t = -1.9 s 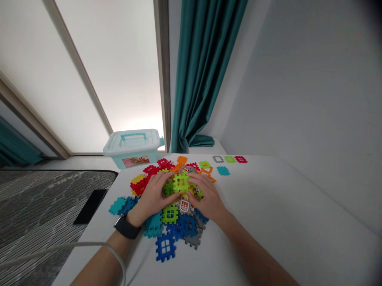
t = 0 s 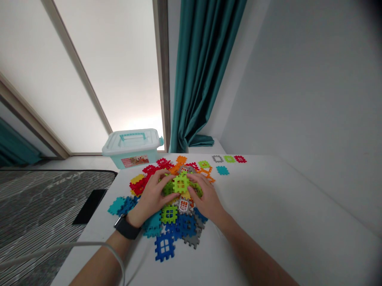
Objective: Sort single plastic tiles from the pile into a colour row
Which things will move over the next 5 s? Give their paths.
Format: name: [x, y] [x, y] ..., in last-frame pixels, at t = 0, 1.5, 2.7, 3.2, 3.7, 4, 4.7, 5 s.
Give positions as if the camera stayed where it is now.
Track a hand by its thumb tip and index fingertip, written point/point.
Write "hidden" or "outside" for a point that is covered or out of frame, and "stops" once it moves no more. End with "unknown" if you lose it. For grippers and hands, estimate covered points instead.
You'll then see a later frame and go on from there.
lime green window tile: [181, 184] [228, 171] [230, 159] stops
left hand: [177, 192]/[177, 177] [215, 190]/[217, 184] [228, 204]/[232, 200] [228, 203]/[231, 200] [227, 202]/[230, 201] [228, 202]/[231, 200] [228, 201]/[230, 201] [228, 198]/[229, 196]
right hand: [189, 187]/[185, 177] [231, 177]/[228, 172] [233, 162]/[231, 159] [232, 163]/[230, 159] [232, 163]/[230, 159] [232, 163]/[230, 159] [235, 164]/[231, 160] [234, 168]/[228, 165]

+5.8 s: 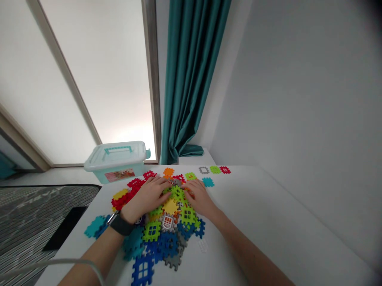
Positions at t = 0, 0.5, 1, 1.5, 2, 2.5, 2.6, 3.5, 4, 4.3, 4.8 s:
solid yellow tile: [171, 207] [171, 207] [169, 204] [168, 206] [166, 200] [169, 197] [169, 197] [166, 193] [166, 193] [166, 193] [167, 196]
left hand: [170, 193]/[173, 190] [159, 200]/[162, 200] [160, 207]/[163, 202] [160, 204]/[162, 206] [160, 198]/[161, 200] [164, 207]/[164, 190] [164, 206]/[164, 190] [161, 202]/[162, 186] [161, 202]/[162, 186] [161, 202]/[162, 186] [163, 205]/[164, 193]
right hand: [186, 192]/[180, 190] [173, 196]/[168, 191] [175, 209]/[166, 196] [172, 203]/[165, 202] [173, 200]/[170, 191] [174, 196]/[173, 188] [175, 197]/[173, 188] [175, 200]/[169, 194] [175, 200]/[169, 194] [175, 200]/[169, 195] [175, 201]/[168, 197]

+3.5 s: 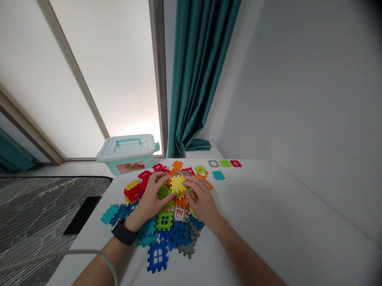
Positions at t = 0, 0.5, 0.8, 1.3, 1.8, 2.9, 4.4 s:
left hand: [173, 193]/[173, 177] [173, 193]/[173, 177] [173, 193]/[173, 178] [175, 196]/[175, 184] [172, 187]/[170, 196] [176, 195]/[175, 178] [178, 199]/[181, 182]
right hand: [187, 191]/[181, 185] [187, 191]/[181, 185] [187, 191]/[181, 186] [187, 192]/[180, 188] [188, 189]/[184, 179] [188, 189]/[184, 179] [187, 190]/[187, 193]

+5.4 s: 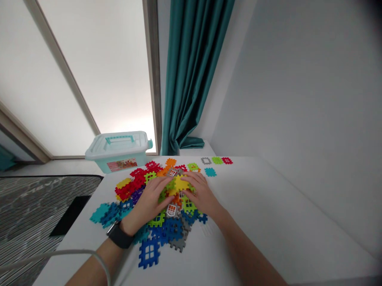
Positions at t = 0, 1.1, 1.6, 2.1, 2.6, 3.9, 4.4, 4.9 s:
solid yellow tile: [181, 184] [225, 188] [225, 172] stops
left hand: [171, 196]/[174, 180] [212, 214]/[213, 209] [212, 213]/[212, 211] [212, 214]/[213, 211] [213, 214]/[212, 212] [213, 213]/[214, 209] [199, 197]/[203, 195] [167, 203]/[172, 198]
right hand: [183, 191]/[180, 181] [231, 193]/[224, 191] [230, 178]/[223, 174] [226, 181]/[220, 174] [226, 182]/[220, 174] [227, 182]/[220, 175] [213, 188]/[205, 181] [191, 201]/[182, 196]

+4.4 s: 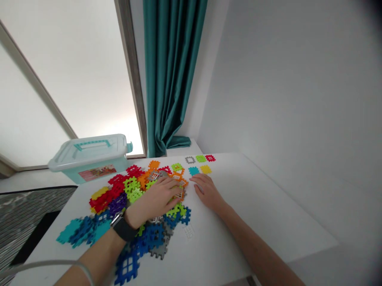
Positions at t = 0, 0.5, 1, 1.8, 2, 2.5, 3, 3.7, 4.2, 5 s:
solid turquoise tile: hidden [109, 245] [109, 245] [115, 239] [113, 238] [113, 235] [114, 232] [132, 201] [152, 191] [146, 190]
left hand: [180, 199]/[184, 196] [146, 210]/[152, 204] [119, 243]/[130, 223] [119, 243]/[128, 227] [117, 243]/[126, 225] [119, 241]/[124, 221] [121, 236]/[124, 221] [128, 206]/[132, 194] [153, 200]/[151, 182] [147, 199]/[144, 182]
right hand: [196, 187]/[188, 181] [172, 204]/[163, 200] [131, 267]/[128, 261] [134, 255]/[133, 259] [133, 256]/[132, 257] [133, 255]/[133, 256] [131, 237]/[129, 237] [145, 196]/[141, 194] [161, 186]/[159, 181] [157, 196]/[150, 188]

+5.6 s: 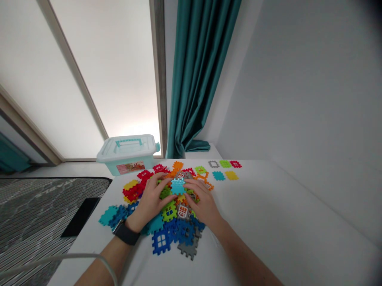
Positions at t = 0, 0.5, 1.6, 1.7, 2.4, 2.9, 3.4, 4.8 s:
solid turquoise tile: [178, 186] [178, 186] [183, 190] [182, 189] [178, 186] [179, 187] [180, 188] [219, 174]
left hand: [174, 194]/[173, 179] [174, 193]/[174, 182] [176, 191]/[175, 198] [175, 190]/[175, 193] [176, 194]/[173, 187] [176, 195]/[172, 188] [177, 196]/[172, 188] [176, 200]/[179, 193]
right hand: [187, 194]/[182, 188] [187, 193]/[181, 188] [189, 187]/[187, 187] [189, 188]/[187, 188] [187, 195]/[181, 192] [185, 196]/[182, 188] [185, 196]/[182, 189] [224, 180]/[222, 176]

